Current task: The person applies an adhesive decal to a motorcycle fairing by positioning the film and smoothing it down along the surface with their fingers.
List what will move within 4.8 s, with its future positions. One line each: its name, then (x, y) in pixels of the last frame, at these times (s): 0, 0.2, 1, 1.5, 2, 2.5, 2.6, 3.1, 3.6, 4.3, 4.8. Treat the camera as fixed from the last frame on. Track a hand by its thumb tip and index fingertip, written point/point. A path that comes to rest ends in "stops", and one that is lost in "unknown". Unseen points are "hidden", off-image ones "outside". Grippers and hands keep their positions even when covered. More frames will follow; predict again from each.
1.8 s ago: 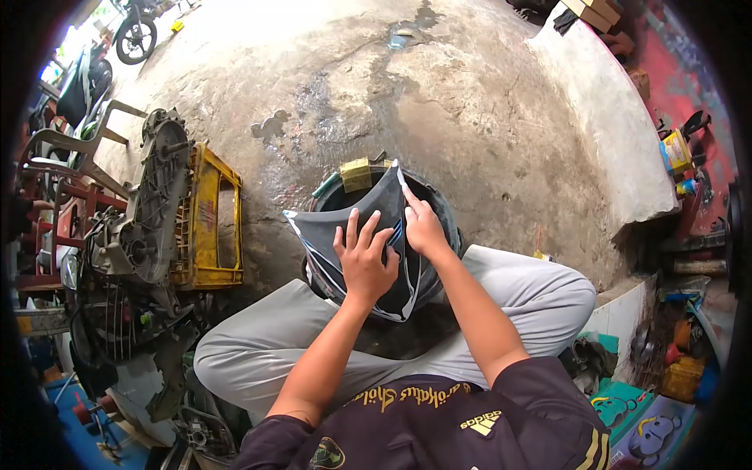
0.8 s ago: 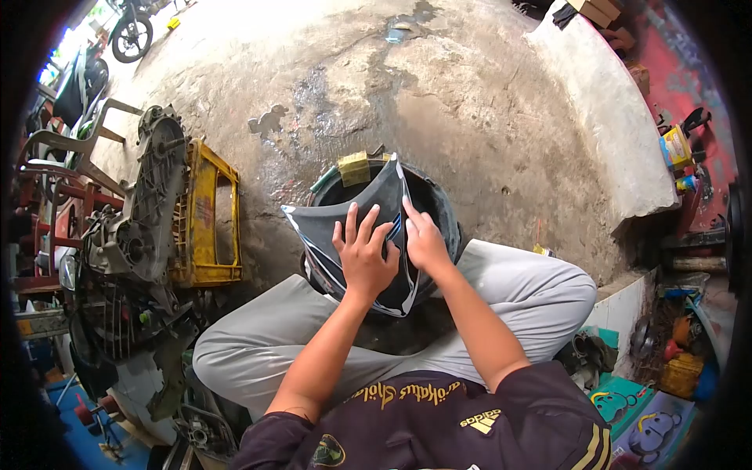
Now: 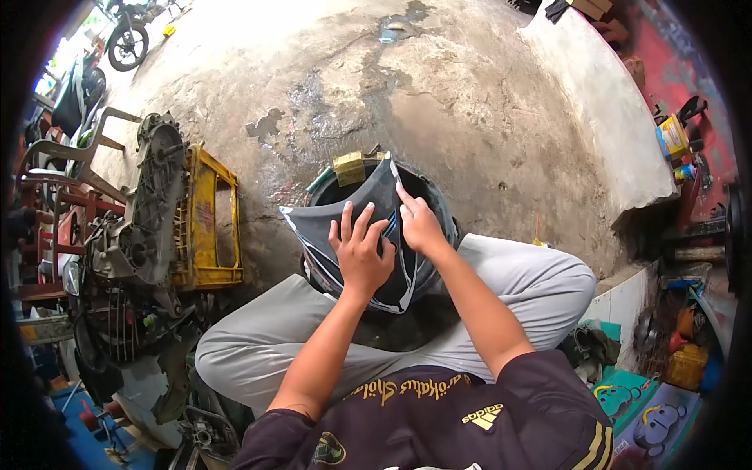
right hand: (403, 208)/(398, 185) (405, 244)/(399, 219) (401, 194)/(397, 171) (403, 203)/(398, 181) (404, 224)/(401, 199) (405, 233)/(400, 208) (403, 219)/(399, 195) (405, 232)/(400, 207) (402, 208)/(399, 182) (403, 216)/(399, 192) (401, 201)/(397, 179)

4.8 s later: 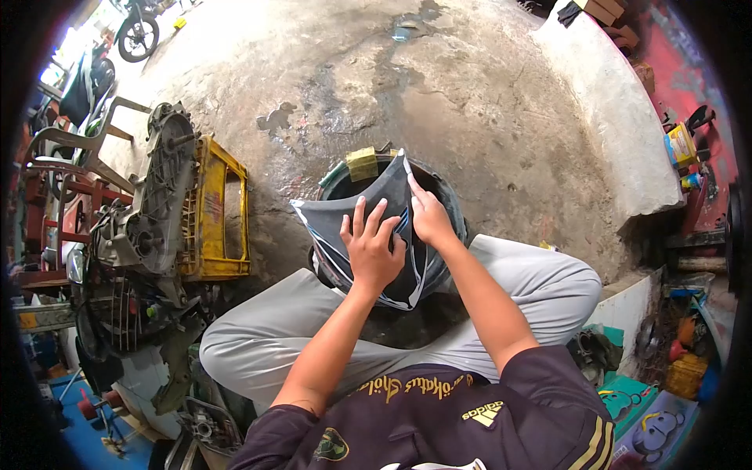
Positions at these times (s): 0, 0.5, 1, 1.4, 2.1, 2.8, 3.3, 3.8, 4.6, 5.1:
right hand: (413, 198)/(410, 176) (413, 186)/(413, 179) (416, 214)/(414, 205) (415, 192)/(413, 188) (417, 216)/(415, 212) (416, 217)/(414, 213) (415, 203)/(413, 200) (412, 185)/(412, 183) (414, 205)/(412, 199) (412, 181)/(411, 177)

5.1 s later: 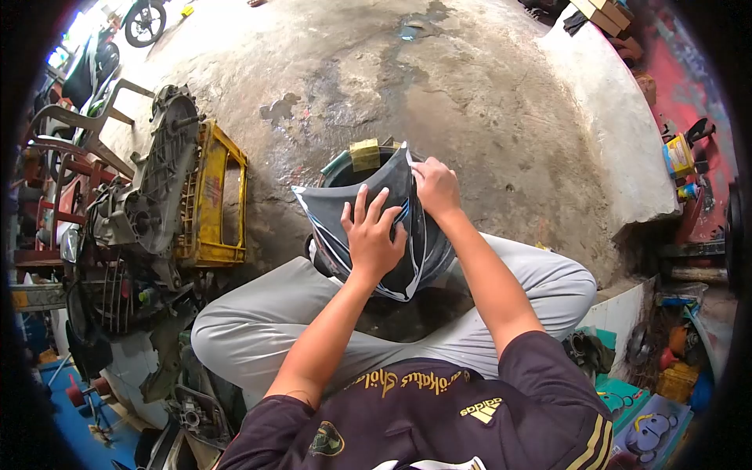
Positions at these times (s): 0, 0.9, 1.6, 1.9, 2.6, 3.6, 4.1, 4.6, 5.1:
right hand: (414, 173)/(413, 170) (414, 204)/(412, 199) (412, 203)/(413, 190) (401, 210)/(414, 183) (408, 222)/(415, 195) (405, 218)/(415, 192) stops

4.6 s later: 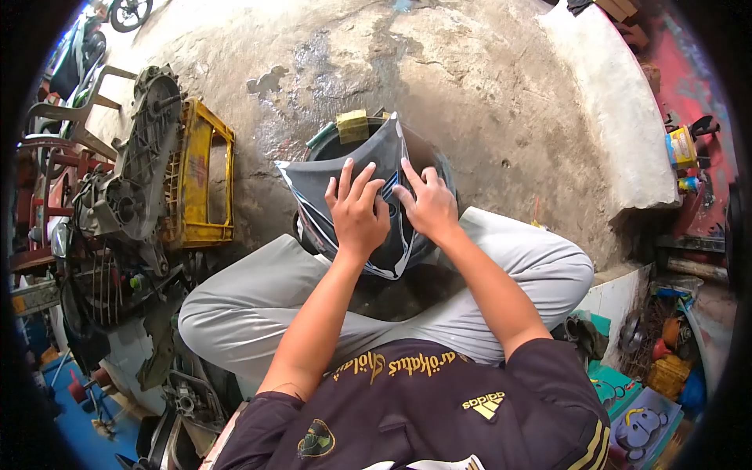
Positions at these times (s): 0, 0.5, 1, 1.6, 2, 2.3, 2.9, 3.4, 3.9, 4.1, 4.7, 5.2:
right hand: (393, 188)/(405, 160) (395, 188)/(404, 162) (393, 191)/(403, 164) (392, 186)/(404, 158) (397, 192)/(405, 165) (400, 165)/(403, 146) (406, 150)/(403, 143) (407, 147)/(406, 146) (408, 145)/(406, 144) (410, 150)/(407, 151) (409, 168)/(407, 168) (409, 148)/(407, 149)

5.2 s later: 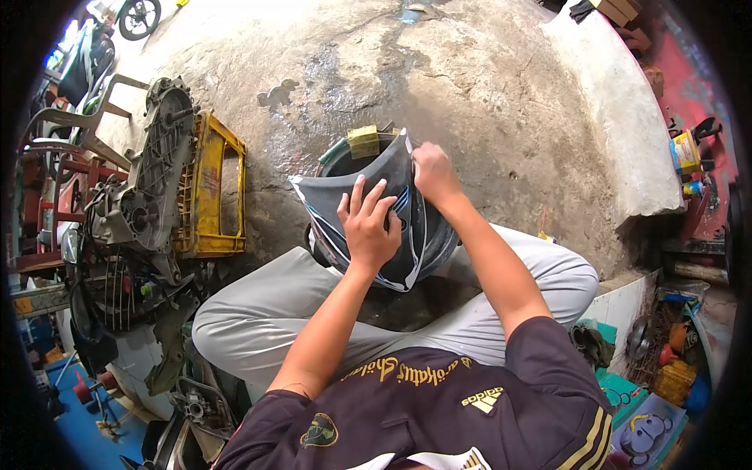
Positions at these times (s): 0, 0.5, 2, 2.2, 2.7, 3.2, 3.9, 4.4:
dark grey motorcycle fairing: (366, 209) (367, 208) (374, 210) (376, 212) (381, 212) (381, 211) (375, 208) (373, 210)
right hand: (419, 164)/(416, 164) (418, 159)/(414, 157) (418, 187)/(416, 188) (417, 151)/(413, 153) (412, 156)/(412, 158) (411, 159)/(412, 159) (416, 150)/(414, 153) (415, 151)/(413, 155)

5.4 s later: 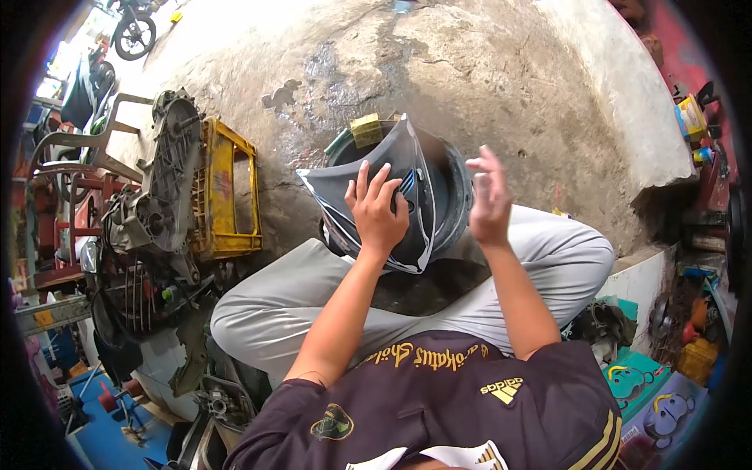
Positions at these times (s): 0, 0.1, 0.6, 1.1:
left hand: (398, 195)/(398, 182) (398, 195)/(398, 182) (385, 193)/(380, 174) (253, 167)/(246, 132)
right hand: (482, 175)/(478, 153) (535, 174)/(519, 141) (614, 198)/(590, 142) (645, 189)/(608, 132)

